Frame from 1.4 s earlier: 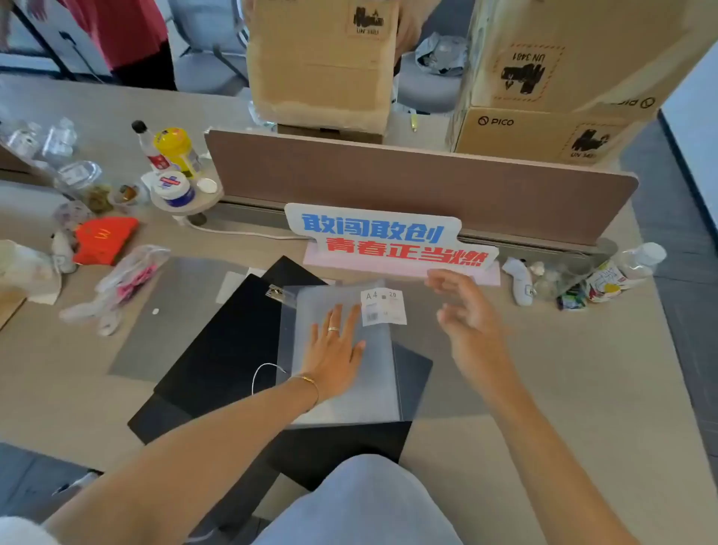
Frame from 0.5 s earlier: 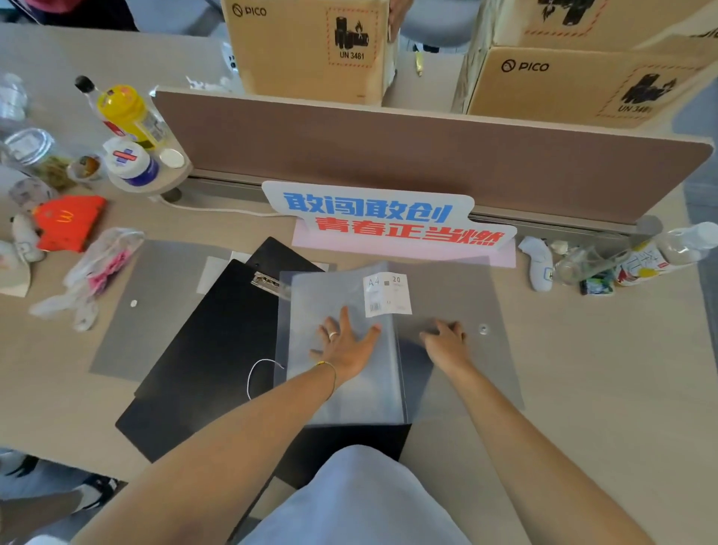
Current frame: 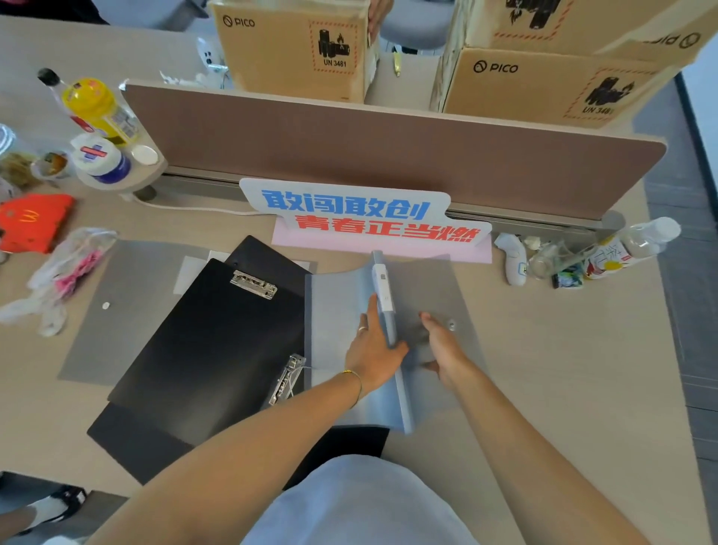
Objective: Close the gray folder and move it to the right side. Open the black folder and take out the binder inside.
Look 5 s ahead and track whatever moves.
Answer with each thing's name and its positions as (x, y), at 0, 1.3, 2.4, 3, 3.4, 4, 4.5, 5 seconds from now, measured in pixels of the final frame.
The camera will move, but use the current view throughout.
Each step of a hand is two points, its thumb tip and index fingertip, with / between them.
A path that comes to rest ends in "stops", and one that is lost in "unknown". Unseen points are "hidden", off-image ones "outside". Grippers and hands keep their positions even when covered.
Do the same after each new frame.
translucent gray folder: (387, 346) (374, 339) (508, 399) (511, 399) (524, 388) stops
black clip folder: (224, 360) (224, 360) (224, 360) (224, 360) (224, 360) (224, 360) (256, 389) (247, 387)
left hand: (406, 343)/(375, 293) (347, 338)/(333, 285) (487, 389)/(477, 354) (469, 384)/(491, 372) (369, 374)/(375, 355) (204, 378)/(204, 356) (170, 344)/(150, 327) (141, 340)/(129, 315)
right hand: (422, 313)/(419, 316) (430, 356)/(433, 332) (577, 417)/(597, 391) (558, 416)/(585, 376) (428, 378)/(443, 326) (309, 397)/(305, 351) (276, 400)/(280, 362) (273, 396)/(278, 361)

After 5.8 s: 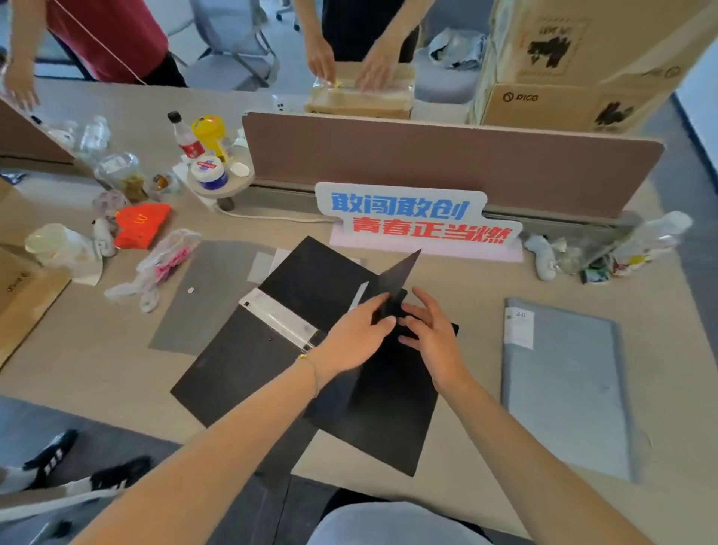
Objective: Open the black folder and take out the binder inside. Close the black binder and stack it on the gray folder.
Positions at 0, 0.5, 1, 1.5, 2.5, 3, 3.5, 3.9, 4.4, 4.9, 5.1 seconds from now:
black clip folder: (381, 365) (393, 375) (388, 377) (394, 362) (562, 386) (558, 385) (566, 385) (570, 368) stops
black clip folder: (275, 331) (275, 331) (275, 331) (275, 331) (275, 331) (275, 331) (275, 331) (275, 331) (275, 331) (275, 331) (296, 342)
left hand: (393, 317)/(388, 292) (403, 368)/(400, 340) (357, 352)/(350, 328) (377, 315)/(368, 306) (518, 352)/(525, 331) (524, 358)/(518, 329) (517, 354)/(520, 326) (452, 333)/(448, 296) (325, 343)/(309, 316) (268, 347)/(255, 325) (255, 323)/(245, 303)
right hand: (408, 317)/(412, 290) (446, 359)/(455, 336) (427, 379)/(438, 353) (438, 381)/(442, 356) (631, 395)/(621, 369) (624, 394)/(636, 380) (602, 383)/(615, 361) (509, 346)/(513, 314) (395, 339)/(383, 311) (367, 361)/(361, 336) (362, 363)/(361, 342)

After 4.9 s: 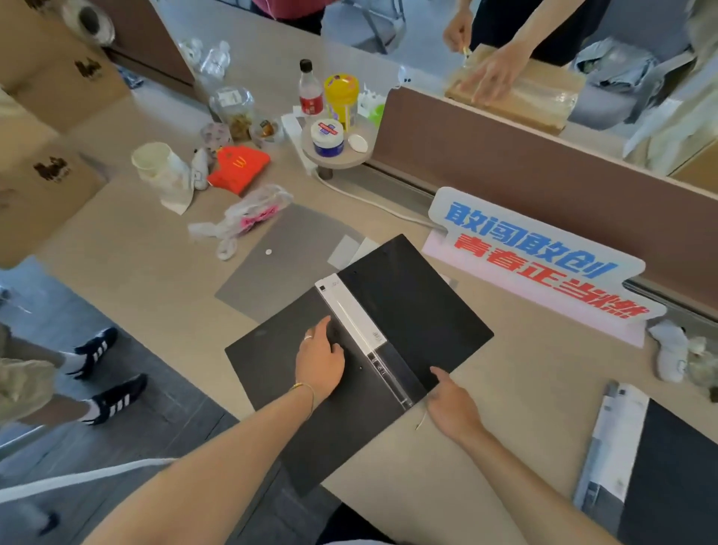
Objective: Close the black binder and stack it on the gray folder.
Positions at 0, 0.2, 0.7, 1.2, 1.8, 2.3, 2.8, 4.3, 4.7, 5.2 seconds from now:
black clip folder: (361, 346) (361, 346) (370, 343) (403, 332) (452, 327) (511, 334) (538, 328) (619, 376) (671, 482) (650, 506)
left hand: (336, 344)/(328, 315) (329, 313)/(323, 288) (342, 289)/(338, 268) (352, 251)/(351, 227) (386, 251)/(386, 227) (453, 334)/(478, 301) (506, 370)/(481, 366) (597, 372)/(588, 338) (636, 465)/(617, 436) (619, 494)/(617, 448)
right hand: (437, 400)/(434, 367) (430, 400)/(430, 373) (430, 406)/(432, 382) (480, 371)/(468, 366) (563, 326)/(579, 306) (554, 321)/(573, 332) (573, 336)/(599, 327) (668, 428)/outside outside outside

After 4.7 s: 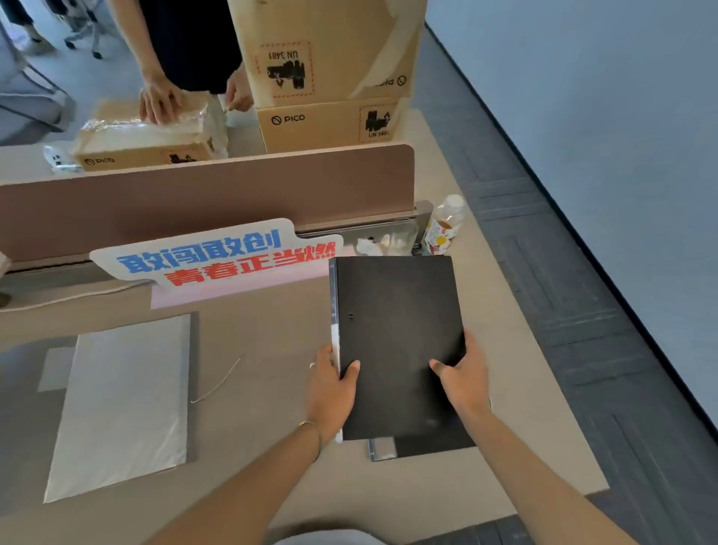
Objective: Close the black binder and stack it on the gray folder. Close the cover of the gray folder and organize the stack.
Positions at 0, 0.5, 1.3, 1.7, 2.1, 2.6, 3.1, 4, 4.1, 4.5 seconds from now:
black clip folder: (398, 348) (416, 368) (415, 350) stops
translucent gray folder: (112, 402) (112, 402) (112, 402) (112, 402) (112, 402) (120, 405) (121, 402) (121, 397) (120, 396) (115, 387)
left hand: (356, 362)/(342, 350) (378, 383)/(363, 352) (279, 378)/(264, 345) (122, 428)/(98, 400) outside outside outside (111, 423)/(130, 414) (121, 422)/(134, 408) (55, 428)/(73, 413)
right hand: (428, 362)/(455, 328) (454, 374)/(470, 356) (351, 349)/(348, 315) (226, 389)/(222, 353) (145, 410)/(149, 393) (162, 405)/(164, 385) (154, 413)/(159, 389) (131, 385)/(135, 398) (118, 389)/(130, 402) (103, 386)/(83, 390)

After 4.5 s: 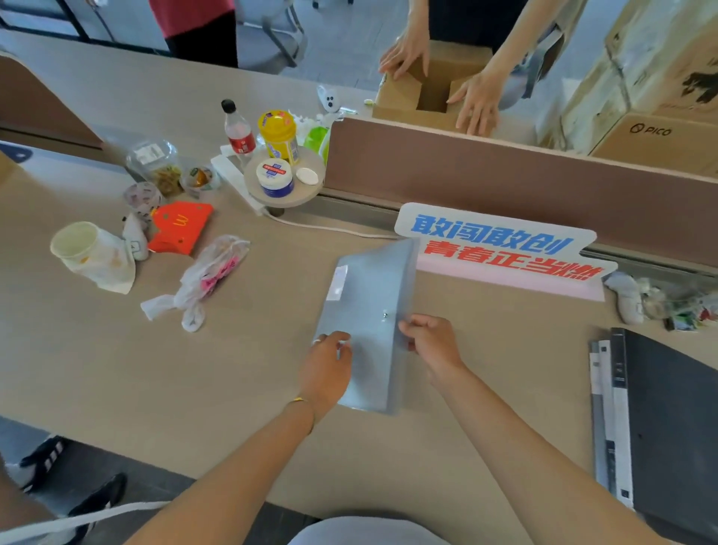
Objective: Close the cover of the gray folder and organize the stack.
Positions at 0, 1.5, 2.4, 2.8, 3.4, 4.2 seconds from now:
translucent gray folder: (368, 326) (672, 436) (637, 435) (632, 439) (665, 426) (644, 381)
left hand: (342, 345)/(350, 337) (658, 425)/(649, 393) (651, 429)/(618, 406) (643, 399)/(618, 400) (707, 427)/(680, 385) (620, 393)/(612, 360)
right hand: (399, 329)/(396, 328) outside outside outside outside outside

